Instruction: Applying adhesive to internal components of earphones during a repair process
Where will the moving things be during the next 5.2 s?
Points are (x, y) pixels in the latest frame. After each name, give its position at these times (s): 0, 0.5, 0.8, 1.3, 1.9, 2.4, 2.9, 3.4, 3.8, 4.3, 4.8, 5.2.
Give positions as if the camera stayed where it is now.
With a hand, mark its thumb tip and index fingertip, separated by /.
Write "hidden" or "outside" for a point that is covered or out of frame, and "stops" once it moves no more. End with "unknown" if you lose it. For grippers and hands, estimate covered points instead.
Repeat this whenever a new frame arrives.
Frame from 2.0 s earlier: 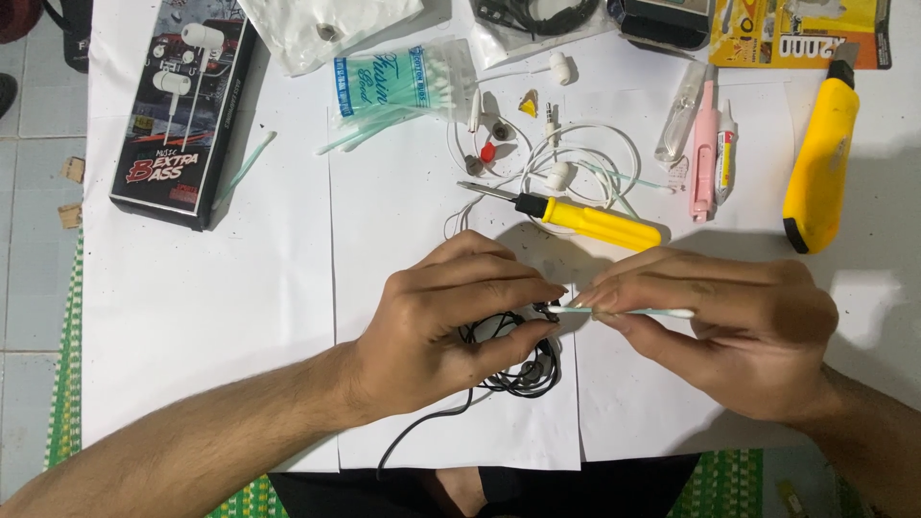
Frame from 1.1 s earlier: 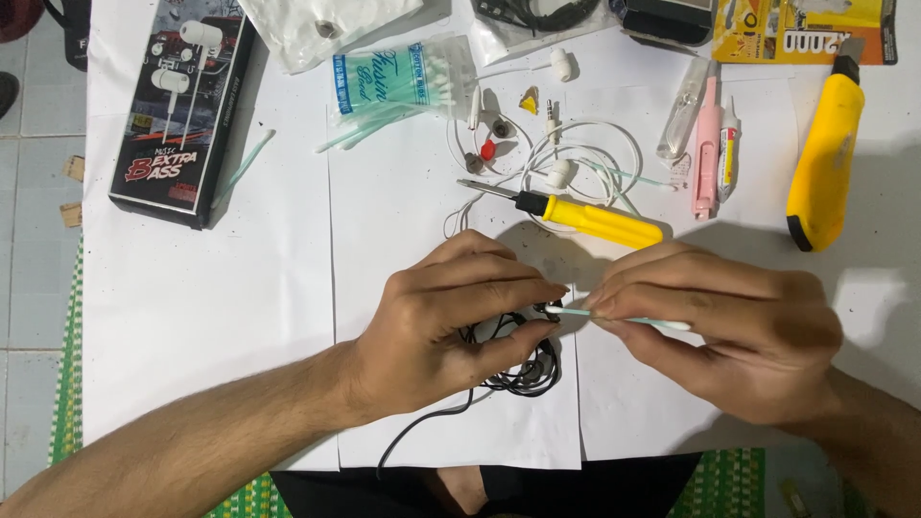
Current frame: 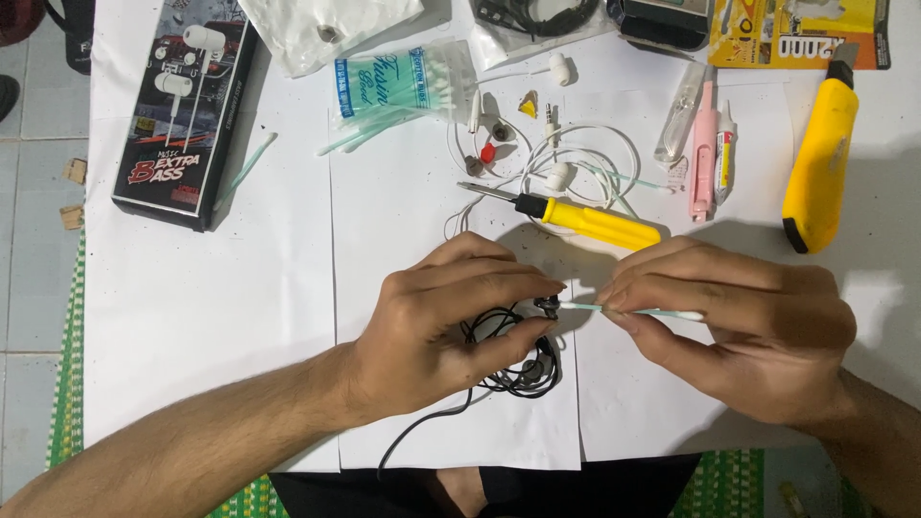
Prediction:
mint green cotton swab: (630, 311) (633, 311) (627, 308) (631, 313) (614, 323) (614, 326) (632, 320) (641, 319) (638, 313) (634, 313) (628, 315) (615, 322)
right hand: (621, 330)/(621, 297) (618, 326)/(616, 295) (618, 329)/(610, 294) (619, 333)/(615, 299) (610, 338)/(601, 313) (613, 342)/(605, 314) (622, 334)/(621, 301) (626, 333)/(634, 302) (625, 330)/(623, 299) (625, 332)/(621, 300) (621, 332)/(614, 304) (611, 338)/(602, 314)

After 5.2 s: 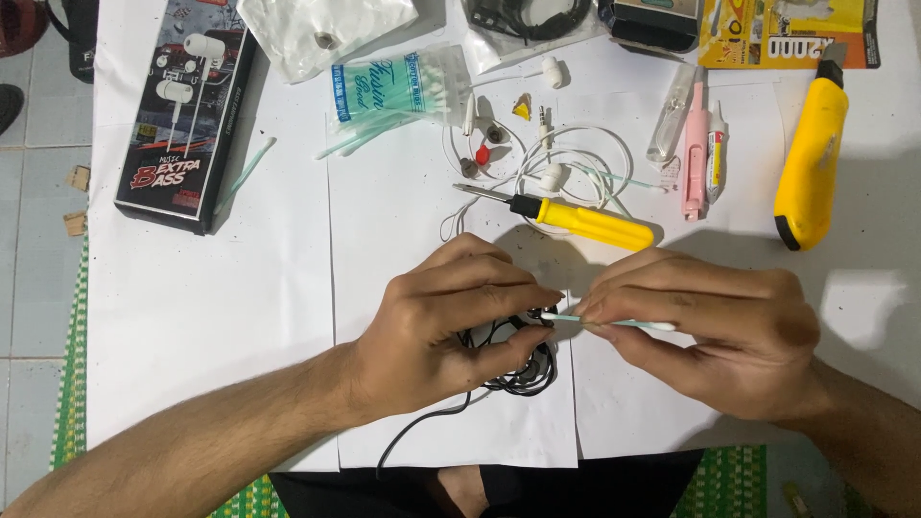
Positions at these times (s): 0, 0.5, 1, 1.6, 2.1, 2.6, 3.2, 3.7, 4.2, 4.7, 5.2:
black wired earphones: (515, 360) (516, 359) (511, 352) (514, 351) (520, 357) (525, 356) (536, 370) (534, 373) (543, 369) (537, 350) (528, 334)
mint green cotton swab: (607, 321) (601, 323) (615, 316) (617, 279) (566, 288) stops
left hand: (538, 350)/(553, 305) (537, 347)/(550, 302) (537, 342)/(547, 297) (524, 338)/(540, 283) (530, 318)/(544, 274) (540, 343)/(544, 297) (549, 354)/(560, 311) (543, 372)/(573, 345) (538, 361)/(567, 341) (537, 334)/(563, 290) (501, 280)/(529, 253)
right hand: (605, 337)/(595, 313) (600, 339)/(589, 310) (612, 330)/(607, 296) (617, 294)/(607, 266) (586, 363)/(571, 298) (599, 338)/(579, 315) (593, 349)/(582, 339) (612, 372)/(610, 358) (617, 330)/(628, 314) (534, 387)/(533, 316) (590, 298)/(578, 293)

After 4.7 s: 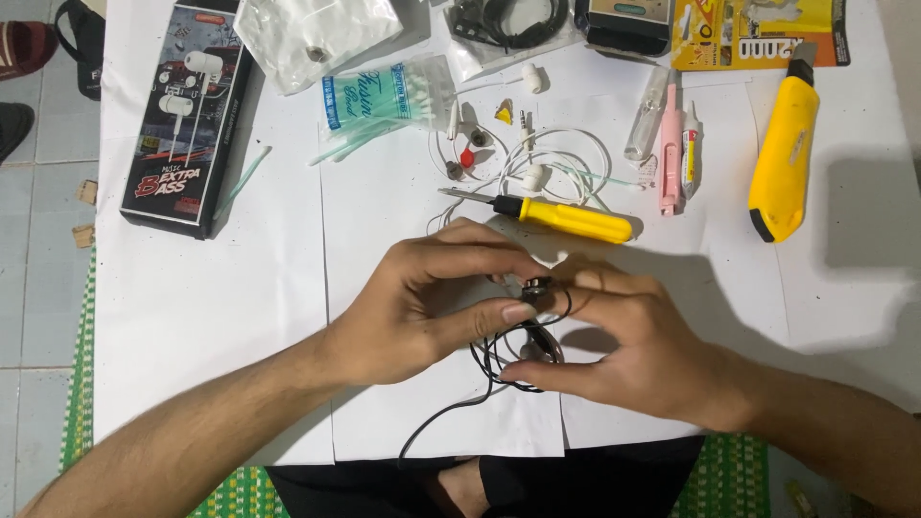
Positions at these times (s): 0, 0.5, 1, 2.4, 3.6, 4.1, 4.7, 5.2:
black wired earphones: (521, 340) (511, 324) (508, 312) (515, 348) (515, 352) (515, 354) (511, 352) (511, 337)
small glue tube: (691, 150) (691, 150) (691, 150) (691, 150) (691, 150) (696, 136) (643, 299) (658, 294)
left hand: (518, 322)/(542, 281) (484, 272)/(509, 247) (487, 263)/(510, 235) (518, 361)/(543, 343) (513, 348)/(550, 329) (516, 352)/(551, 328) (513, 344)/(546, 314) (518, 331)/(546, 290)
right hand: (522, 378)/(517, 309) (571, 290)/(559, 285) (522, 365)/(537, 267) (545, 305)/(555, 284) (717, 120)/(751, 125) (702, 156)/(718, 152) (665, 322)/(658, 278) (660, 328)/(648, 284)

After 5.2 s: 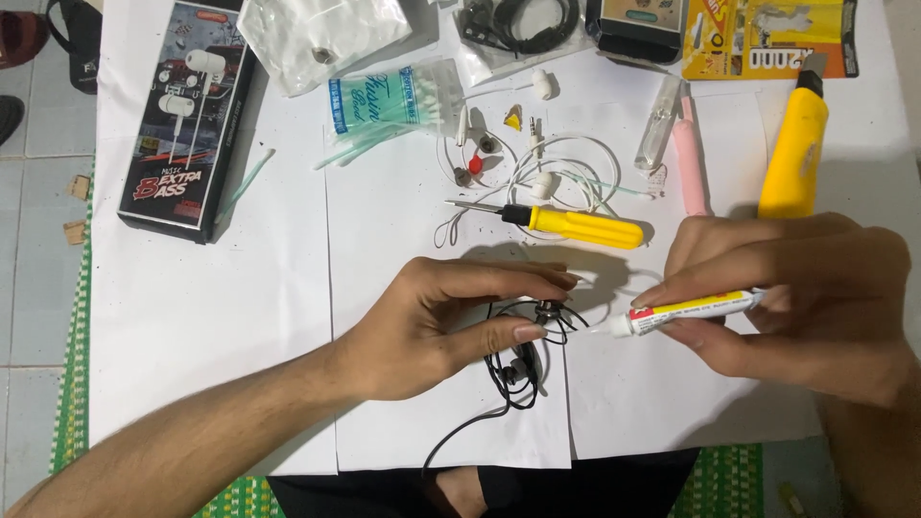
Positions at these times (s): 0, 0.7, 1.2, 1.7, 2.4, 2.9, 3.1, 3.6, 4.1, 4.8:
small glue tube: (679, 311) (659, 317) (653, 312) (654, 313) (659, 316) (661, 316) (661, 316) (660, 315) (656, 313) (717, 169)
right hand: (674, 342)/(664, 298) (646, 346)/(646, 297) (643, 345)/(640, 294) (652, 348)/(643, 296) (653, 347)/(649, 297) (656, 350)/(658, 299) (654, 349)/(657, 301) (653, 344)/(658, 299) (648, 340)/(649, 297) (745, 185)/(739, 170)

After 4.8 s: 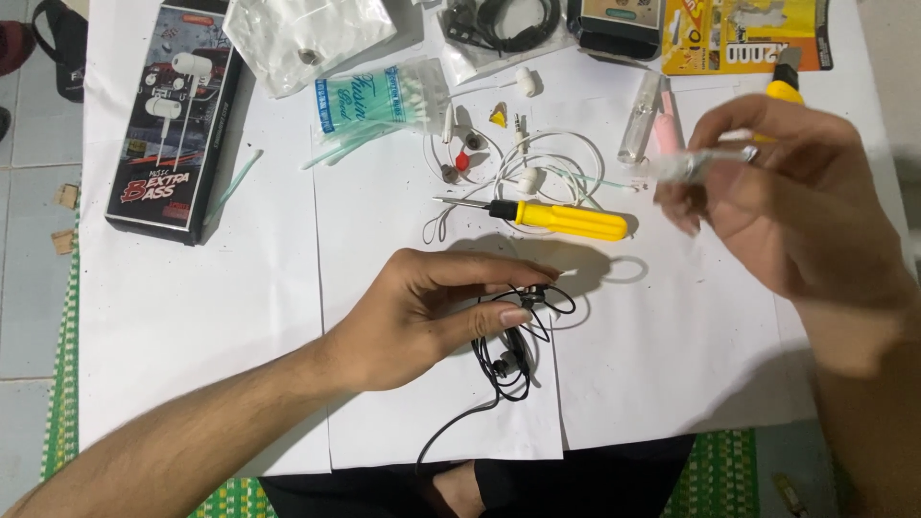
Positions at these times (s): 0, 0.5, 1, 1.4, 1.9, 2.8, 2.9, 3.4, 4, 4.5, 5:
mint green cotton swab: hidden hidden hidden hidden (550, 298) (588, 229) (592, 230) (582, 307) (576, 299) stops
small glue tube: (694, 164) (739, 91) (689, 124) (683, 122) (690, 128) stops
left hand: (518, 324)/(546, 283) (521, 327)/(547, 284) (517, 327)/(547, 286) (514, 318)/(542, 277) (499, 313)/(523, 270) (504, 323)/(529, 284) (508, 326)/(533, 282) (517, 327)/(538, 283) (515, 326)/(536, 282) stops
right hand: (722, 179)/(715, 165) (751, 88)/(766, 79) (682, 133)/(701, 114) (695, 119)/(701, 114) (574, 290)/(576, 268) (627, 260)/(625, 237) (628, 287)/(629, 239) (611, 324)/(626, 298) (614, 325)/(617, 293) (620, 314)/(620, 282) (623, 319)/(624, 288)

